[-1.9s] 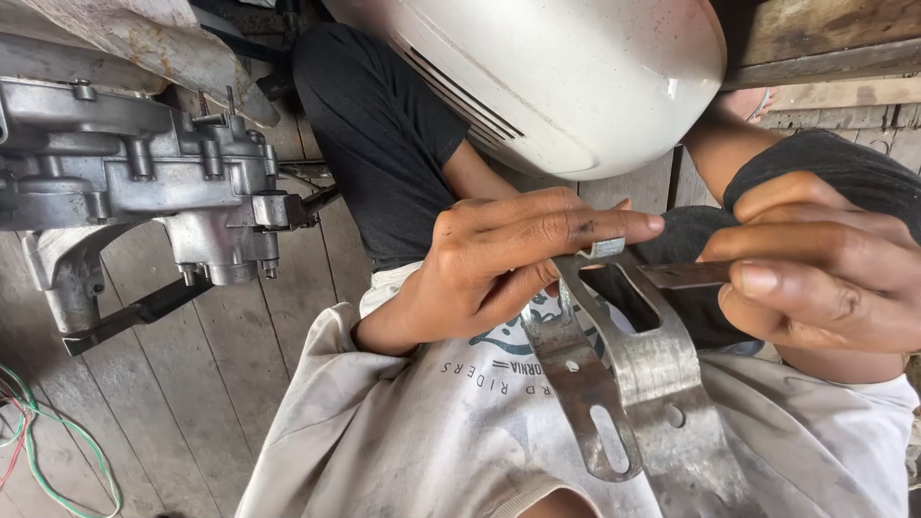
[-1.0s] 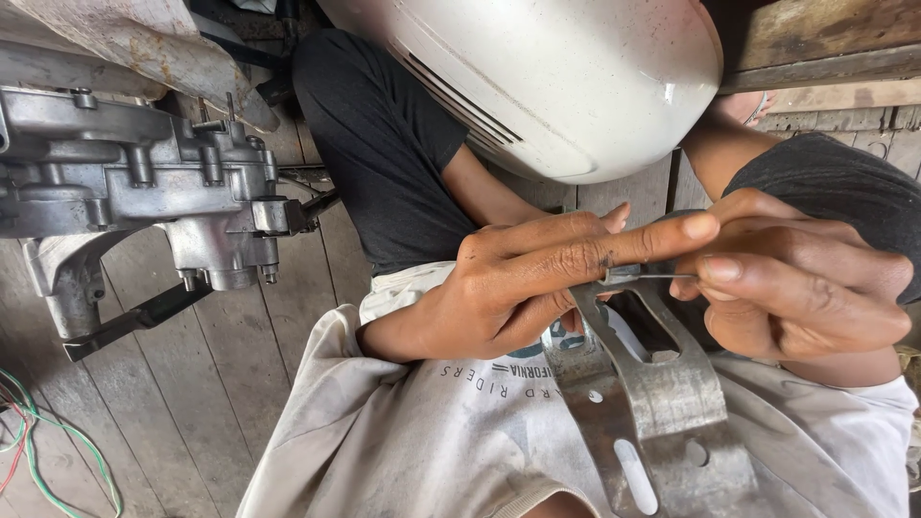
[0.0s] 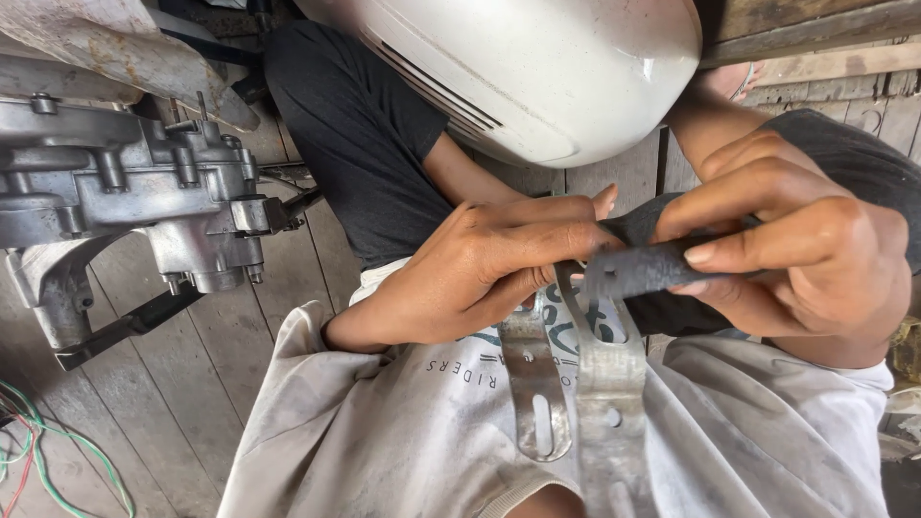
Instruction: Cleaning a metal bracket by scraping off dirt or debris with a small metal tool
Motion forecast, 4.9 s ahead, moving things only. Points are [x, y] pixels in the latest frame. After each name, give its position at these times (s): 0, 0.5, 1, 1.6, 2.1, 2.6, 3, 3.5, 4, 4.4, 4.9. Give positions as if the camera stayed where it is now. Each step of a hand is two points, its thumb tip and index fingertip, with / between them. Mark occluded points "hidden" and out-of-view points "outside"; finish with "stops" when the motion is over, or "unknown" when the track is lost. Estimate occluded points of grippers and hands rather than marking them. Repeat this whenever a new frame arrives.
slotted U-shaped metal bracket: [609, 366] [639, 342] [661, 331] [661, 336] [659, 332] [665, 333] [664, 331] [673, 311] [670, 335] [661, 352] [658, 364]
flat dark metal scraper blade: [662, 268] [656, 259] [629, 241] [616, 249] [614, 251] [622, 246] [620, 248] [617, 239] [639, 246] [644, 255] [665, 253]
left hand: [561, 282]/[611, 246] [551, 260]/[597, 232] [543, 264]/[596, 226] [552, 262]/[591, 231] [569, 255]/[597, 228] [560, 259]/[597, 232] [553, 264]/[586, 242] [557, 268]/[588, 239] [558, 272]/[597, 244] [559, 274]/[598, 252] [565, 288]/[601, 268]
right hand: [670, 278]/[722, 249] [673, 244]/[666, 232] [637, 254]/[624, 221] [631, 265]/[619, 230] [632, 270]/[622, 235] [637, 268]/[624, 231] [634, 266]/[618, 227] [640, 246]/[626, 218] [653, 262]/[627, 234] [650, 280]/[628, 250] [663, 284]/[630, 260]

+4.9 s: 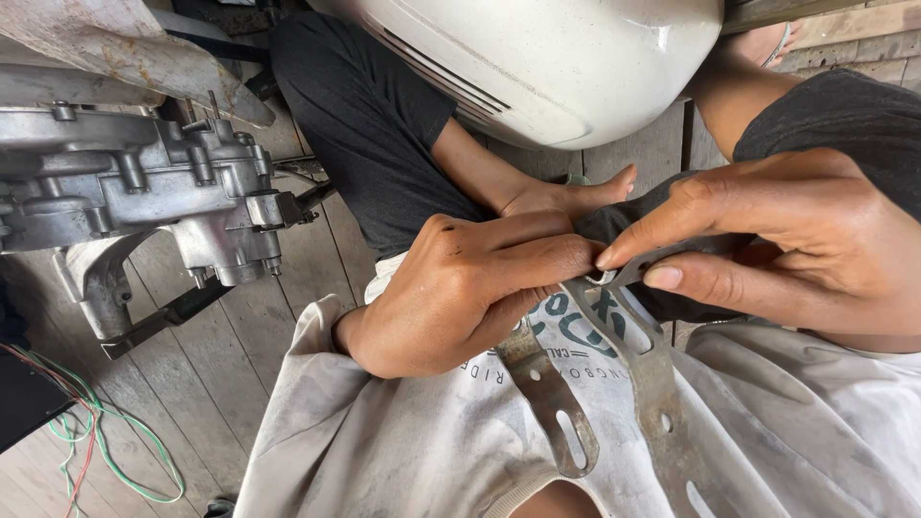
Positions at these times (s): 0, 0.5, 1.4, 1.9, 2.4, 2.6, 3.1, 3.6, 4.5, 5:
slotted U-shaped metal bracket: [649, 376] [648, 385] [643, 371] [638, 371] [647, 361] [657, 309] [688, 249] [689, 264] [680, 268] [685, 271]
flat dark metal scraper blade: [662, 255] [670, 256] [667, 250] [668, 251] [696, 223] [695, 218] [697, 199] [695, 214] [714, 194] [701, 210]
left hand: [555, 292]/[588, 273] [559, 295]/[584, 288] [543, 286]/[580, 269] [543, 282]/[576, 271] [584, 284]/[620, 264] [579, 264]/[619, 217] [603, 250]/[604, 259] [589, 253]/[603, 260] [587, 250]/[608, 257] [587, 258]/[604, 266]
right hand: [660, 288]/[623, 263] [653, 294]/[630, 288] [653, 287]/[618, 274] [645, 292]/[613, 271] [690, 248]/[662, 228] [676, 238]/[653, 180] [687, 221]/[632, 170] [677, 232]/[635, 193] [704, 225]/[665, 180] [669, 232]/[625, 189]

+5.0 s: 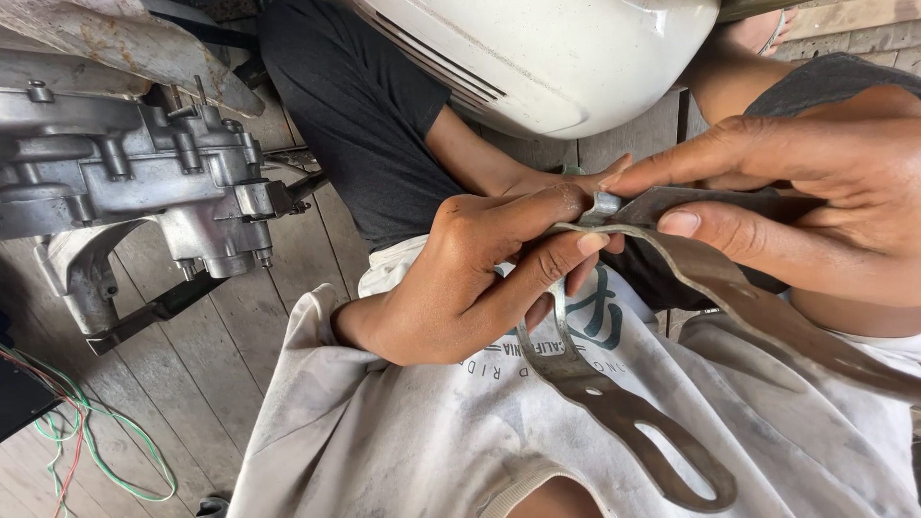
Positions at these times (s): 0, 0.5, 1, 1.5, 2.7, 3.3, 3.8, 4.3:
slotted U-shaped metal bracket: [691, 262] [707, 281] [702, 286] [715, 286] [699, 242] [694, 259] [706, 273] [682, 239]
flat dark metal scraper blade: [705, 200] [704, 209] [714, 210] [712, 205] [711, 205] [686, 207] [719, 144] [685, 203]
left hand: [590, 249]/[607, 258] [582, 264]/[606, 229] [587, 260]/[604, 242] [574, 263]/[603, 241] [601, 246]/[618, 249] [579, 252]/[621, 184] [607, 260]/[622, 265] [589, 243]/[600, 243]
right hand: [672, 223]/[627, 178] [669, 230]/[651, 198] [683, 227]/[642, 190] [686, 231]/[644, 188] [689, 219]/[629, 178] [663, 229]/[621, 184] [708, 171]/[691, 142] [699, 219]/[622, 175]

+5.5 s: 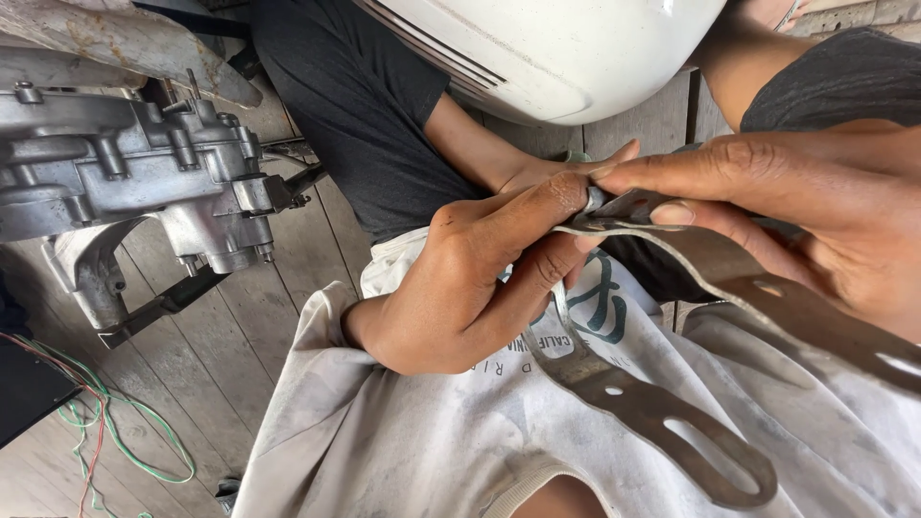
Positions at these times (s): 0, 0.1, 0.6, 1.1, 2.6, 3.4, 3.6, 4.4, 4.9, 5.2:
slotted U-shaped metal bracket: [705, 256] [701, 253] [718, 279] [712, 270] [720, 255] [703, 235] [695, 237] [683, 223] [694, 307] [680, 230]
flat dark metal scraper blade: [648, 206] [649, 206] [667, 216] [651, 210] [648, 208] [639, 196] [627, 200] [613, 181] [583, 139] [718, 166]
left hand: [580, 249]/[607, 209] [588, 248]/[601, 234] [586, 261]/[615, 214] [586, 255]/[617, 215] [607, 254]/[626, 229] [591, 237]/[609, 214] [591, 239]/[606, 219] [575, 229]/[590, 209] [641, 310]/[667, 285] [575, 219]/[596, 212]
right hand: [691, 227]/[617, 174] [684, 218]/[617, 179] [699, 226]/[632, 184] [685, 220]/[627, 176] [678, 214]/[638, 178] [661, 215]/[618, 173] [659, 219]/[609, 175] [643, 210]/[599, 159] [611, 151]/[583, 126] [722, 190]/[680, 134]

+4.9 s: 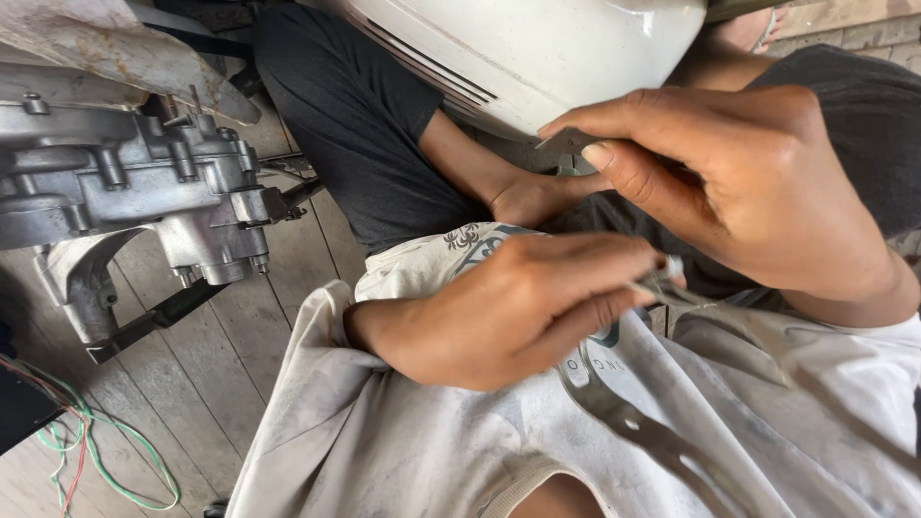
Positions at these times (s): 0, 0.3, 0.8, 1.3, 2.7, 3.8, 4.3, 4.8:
slotted U-shaped metal bracket: [676, 299] [660, 226] [669, 222] [667, 232] [670, 240] [662, 265] [676, 252] [677, 250]
flat dark metal scraper blade: [571, 148] [694, 172] [627, 183] [619, 190] [616, 203] [604, 210] [620, 205] [613, 206]
left hand: [629, 304]/[651, 280] [566, 218]/[585, 212] [572, 227]/[592, 191] [568, 231]/[590, 188] [580, 247]/[594, 233] [578, 252]/[610, 182] [563, 244]/[591, 215] [564, 246]/[596, 213]
right hand: [597, 159]/[571, 136] [699, 194]/[659, 143] [641, 209]/[601, 151] [637, 223]/[595, 161] [640, 216]/[623, 180] [619, 218]/[613, 184] [655, 221]/[598, 170] [640, 223]/[602, 187]

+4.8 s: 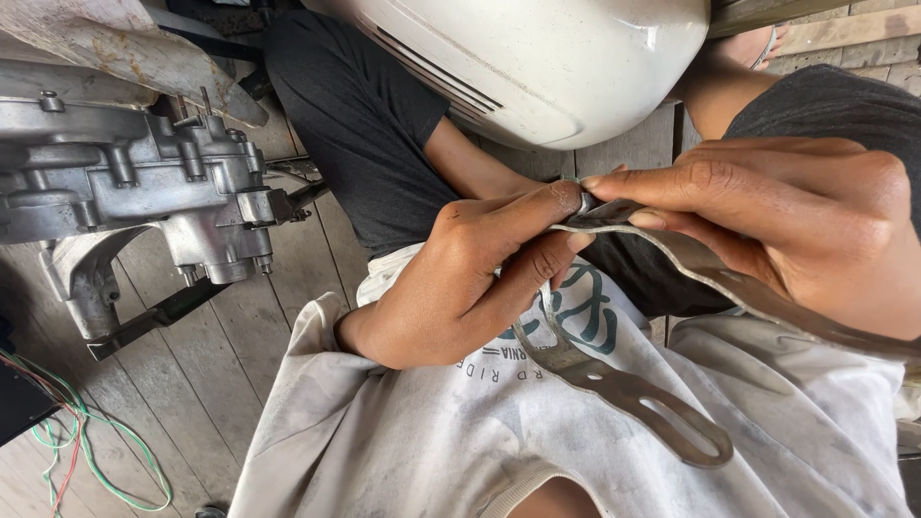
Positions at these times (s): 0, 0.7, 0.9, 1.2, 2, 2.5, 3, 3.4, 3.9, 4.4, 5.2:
slotted U-shaped metal bracket: [682, 255] [685, 288] [695, 301] [696, 306] [631, 308] [659, 284] [658, 286] [656, 279] [655, 280] [644, 284] [634, 280]
flat dark metal scraper blade: [619, 210] [641, 219] [657, 225] [664, 233] [672, 226] [653, 243] [641, 256] [628, 250] hidden hidden hidden
left hand: [570, 249]/[603, 217] [593, 267]/[607, 273] [593, 276]/[577, 306] [585, 281]/[600, 294] [575, 274]/[628, 241] [585, 283]/[564, 320] [576, 279]/[549, 321] [571, 268]/[531, 313] [565, 278]/[550, 309] [556, 281]/[555, 308] [554, 275]/[530, 316]
right hand: [645, 227]/[608, 191] [667, 227]/[633, 199] [687, 231]/[645, 212] [691, 238]/[646, 213] [709, 228]/[653, 197] [673, 248]/[618, 222] [678, 268]/[610, 237] [673, 262]/[606, 234] [667, 258]/[599, 227] [650, 276]/[595, 233] [633, 261]/[583, 228]

